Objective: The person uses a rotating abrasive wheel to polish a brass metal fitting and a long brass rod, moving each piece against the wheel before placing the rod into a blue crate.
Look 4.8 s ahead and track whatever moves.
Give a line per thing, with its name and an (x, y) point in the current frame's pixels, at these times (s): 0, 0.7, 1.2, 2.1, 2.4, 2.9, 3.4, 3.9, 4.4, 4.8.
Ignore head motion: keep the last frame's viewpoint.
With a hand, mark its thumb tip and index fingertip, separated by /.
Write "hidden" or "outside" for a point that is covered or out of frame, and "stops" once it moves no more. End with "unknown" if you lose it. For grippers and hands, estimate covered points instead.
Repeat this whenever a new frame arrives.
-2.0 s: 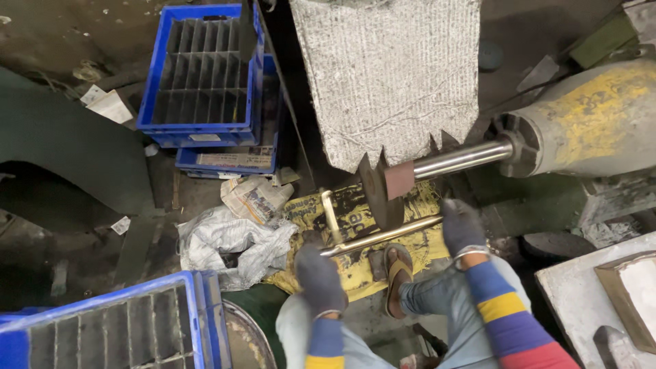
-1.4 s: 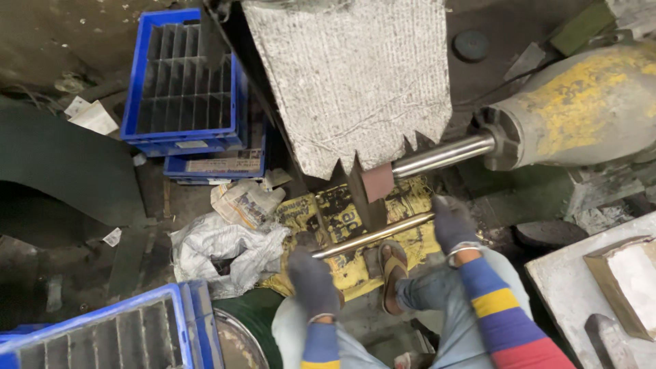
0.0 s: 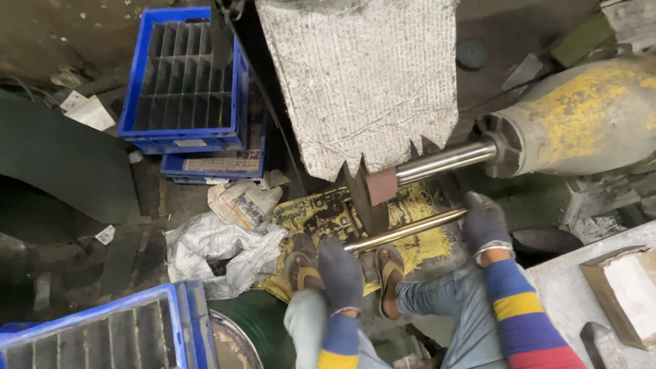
long brass rod with side spout: (405, 231) (326, 252) (416, 228) (382, 234) (413, 225) (330, 246) (418, 224) (329, 250) (410, 226) (322, 252)
left hand: (338, 245)/(340, 244) (266, 277)/(262, 276) (348, 241)/(346, 240) (318, 257)/(316, 252) (350, 243)/(347, 234) (274, 267)/(267, 260) (353, 242)/(349, 232) (271, 273)/(265, 259) (352, 247)/(341, 234) (267, 270)/(263, 262)
right hand: (469, 200)/(463, 200) (394, 223)/(385, 217) (478, 194)/(473, 199) (448, 204)/(446, 212) (478, 195)/(475, 202) (399, 212)/(390, 221) (485, 196)/(483, 207) (400, 217)/(393, 218) (477, 197)/(475, 208) (390, 231)/(385, 221)

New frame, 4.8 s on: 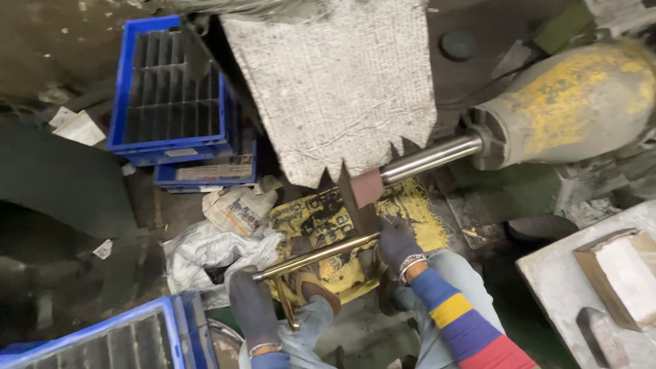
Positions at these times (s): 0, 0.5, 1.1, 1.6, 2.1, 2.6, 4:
long brass rod with side spout: (317, 256) (412, 224) (356, 240) (353, 241) (400, 229) (325, 253) (399, 356)
left hand: (262, 277)/(257, 269) (348, 247)/(340, 234) (298, 260)/(291, 256) (298, 262)/(295, 252) (338, 250)/(334, 242) (269, 278)/(264, 273) (287, 285)/(305, 289)
right hand: (385, 231)/(379, 221) (475, 192)/(473, 197) (420, 205)/(419, 206) (416, 207)/(416, 208) (456, 200)/(452, 200) (389, 218)/(388, 216) outside

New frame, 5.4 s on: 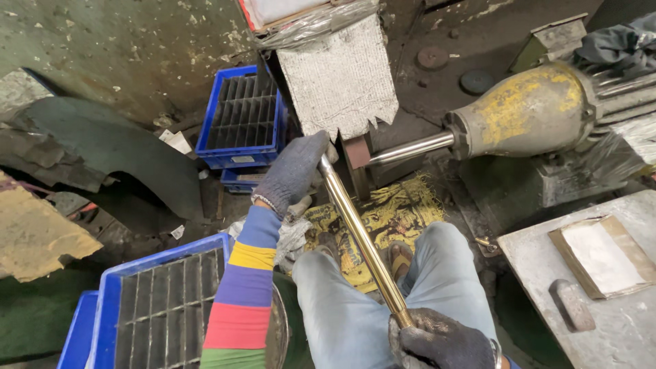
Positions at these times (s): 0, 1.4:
long brass rod with side spout: (364, 241) (326, 241)
left hand: (328, 151)/(328, 162) (175, 365)/(171, 365)
right hand: (407, 354)/(404, 341) (362, 296)/(366, 313)

